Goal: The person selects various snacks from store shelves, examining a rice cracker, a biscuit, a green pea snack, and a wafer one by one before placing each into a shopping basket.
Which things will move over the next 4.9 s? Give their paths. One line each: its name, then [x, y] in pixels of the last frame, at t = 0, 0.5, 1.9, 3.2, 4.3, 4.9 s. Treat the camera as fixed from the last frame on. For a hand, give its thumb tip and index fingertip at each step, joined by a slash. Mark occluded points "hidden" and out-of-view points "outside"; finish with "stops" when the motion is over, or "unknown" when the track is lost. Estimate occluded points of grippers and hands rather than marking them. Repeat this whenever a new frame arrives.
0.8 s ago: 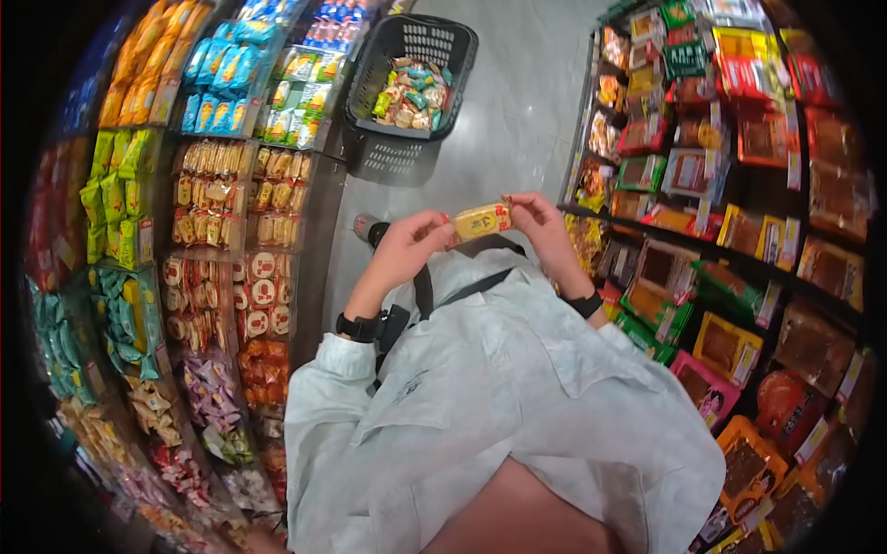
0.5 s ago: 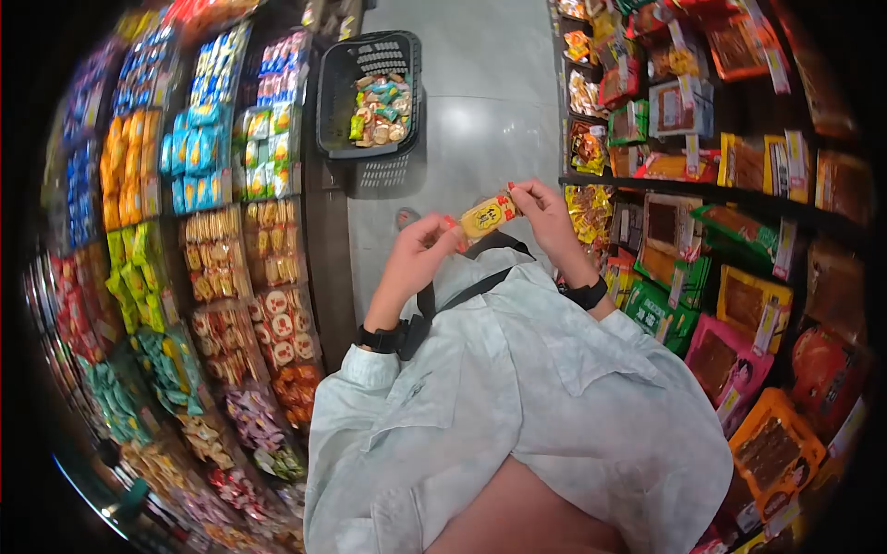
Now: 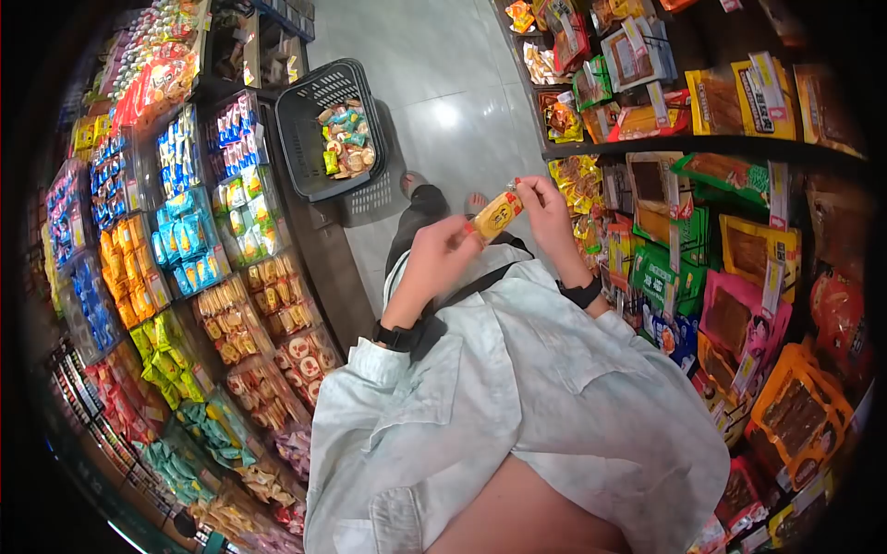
yellow and red biscuit packet: [498, 215] [388, 135] [332, 100] hidden hidden hidden
left hand: [475, 238]/[470, 243] [361, 158]/[360, 162] [331, 124]/[341, 129] [270, 202]/[270, 201] [359, 236]/[354, 235] [397, 361]/[400, 356]
right hand: [520, 187]/[513, 187] [407, 104]/[401, 111] [319, 80]/[328, 87] [270, 135]/[273, 137] [357, 201]/[357, 204] [369, 295]/[369, 294]

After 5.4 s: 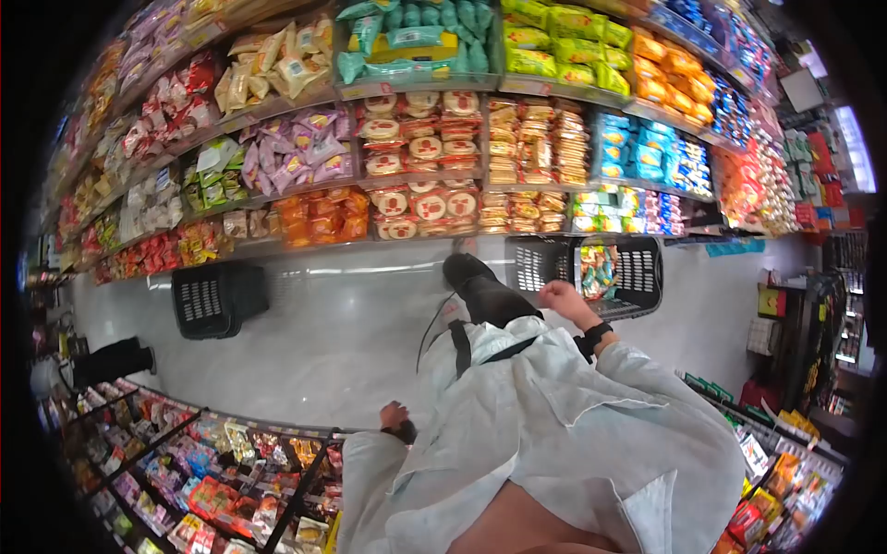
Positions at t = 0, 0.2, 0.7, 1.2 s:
yellow and red biscuit packet: hidden hidden [534, 158] [553, 240]
left hand: [404, 400]/[403, 402] [419, 380]/[412, 377] [380, 297]/[379, 299] [356, 262]/[358, 266]
right hand: [544, 292]/[541, 293] [541, 211]/[538, 209] [532, 162]/[533, 151] [549, 254]/[562, 241]

